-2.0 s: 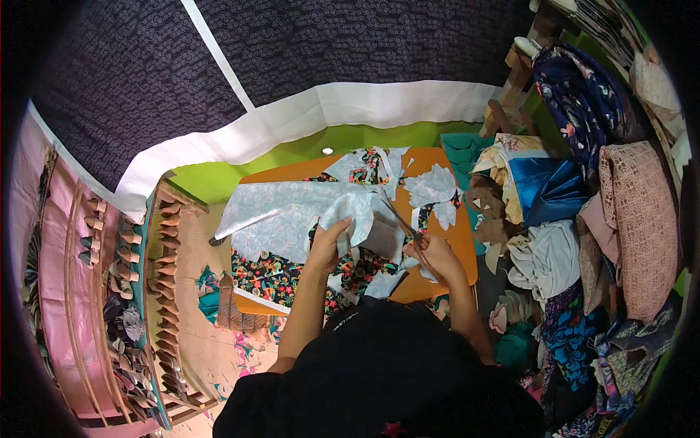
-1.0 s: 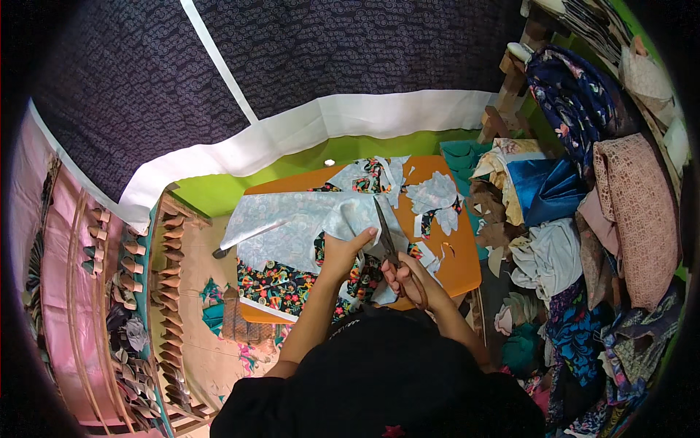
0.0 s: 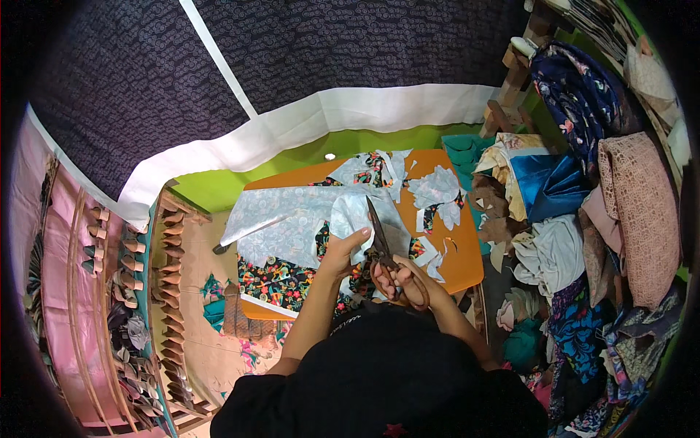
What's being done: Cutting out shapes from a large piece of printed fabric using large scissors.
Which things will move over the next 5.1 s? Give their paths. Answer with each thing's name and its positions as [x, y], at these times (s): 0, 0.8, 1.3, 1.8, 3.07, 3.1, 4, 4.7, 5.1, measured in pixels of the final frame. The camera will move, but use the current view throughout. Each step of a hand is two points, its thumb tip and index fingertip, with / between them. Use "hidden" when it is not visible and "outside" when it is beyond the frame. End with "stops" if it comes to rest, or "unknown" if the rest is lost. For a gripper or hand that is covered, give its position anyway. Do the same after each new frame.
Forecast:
left hand: [367, 232]/[363, 213] [368, 239]/[360, 215] [369, 239]/[357, 217] [368, 242]/[358, 218] [366, 246]/[358, 226] [363, 244]/[357, 226] [363, 227]/[352, 213] stops
right hand: [411, 275]/[381, 276] [408, 277]/[382, 274] [405, 270]/[384, 274] [407, 281]/[382, 277] [390, 269]/[387, 279] [391, 269]/[387, 280] [397, 258]/[387, 272] [386, 271]/[388, 270] [396, 256]/[386, 272]

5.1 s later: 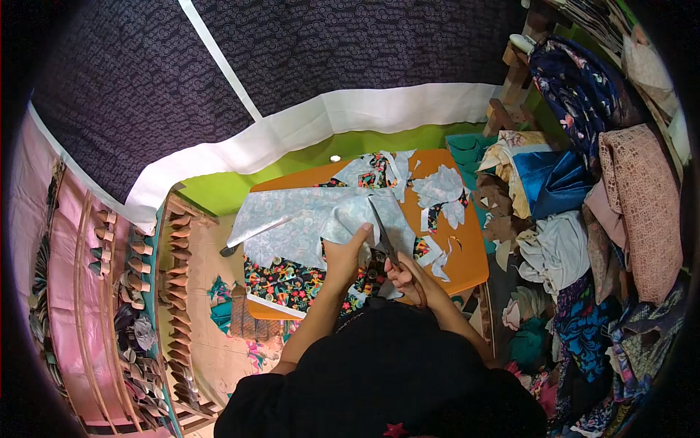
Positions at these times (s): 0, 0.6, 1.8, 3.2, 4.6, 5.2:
left hand: [369, 226]/[356, 213] [370, 225]/[362, 219] [369, 228]/[358, 217] [371, 231]/[360, 218] [373, 230]/[365, 219] [373, 227]/[368, 220]

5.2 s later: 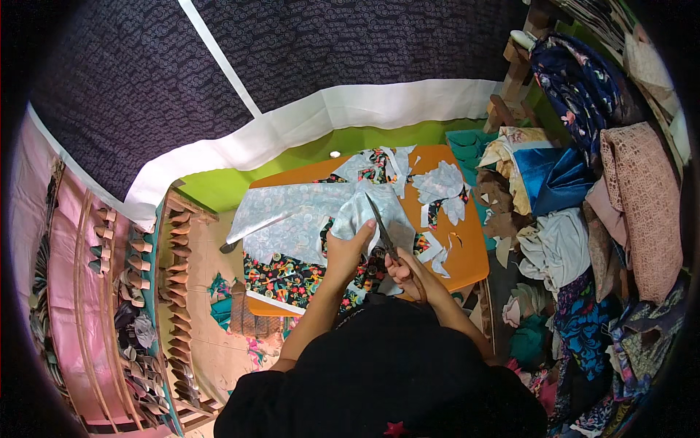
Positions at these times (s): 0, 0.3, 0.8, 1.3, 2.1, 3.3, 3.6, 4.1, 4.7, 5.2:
left hand: [373, 223]/[368, 216] [371, 220]/[366, 213] [374, 224]/[365, 212] [379, 227]/[370, 209] [370, 223]/[363, 211] [376, 219]/[365, 210] [375, 220]/[364, 211] [380, 227]/[369, 217] [370, 222]/[368, 212] [363, 224]/[393, 221]
right hand: [395, 253]/[388, 263] [389, 261]/[389, 265] [390, 266]/[392, 265] [392, 270]/[390, 265] [390, 260]/[389, 265] [398, 261]/[387, 259] [394, 257]/[386, 261] [394, 254]/[386, 262] [427, 266]/[385, 263] [428, 271]/[380, 269]

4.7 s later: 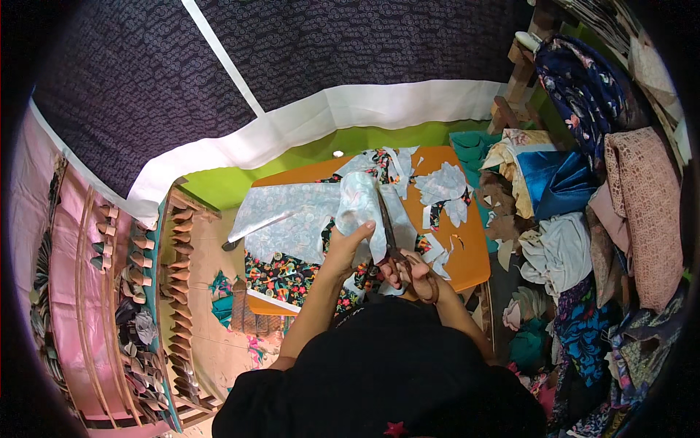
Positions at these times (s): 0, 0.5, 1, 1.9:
left hand: [371, 223]/[369, 213] [363, 226]/[394, 223] [363, 232]/[377, 218] [368, 229]/[368, 214]

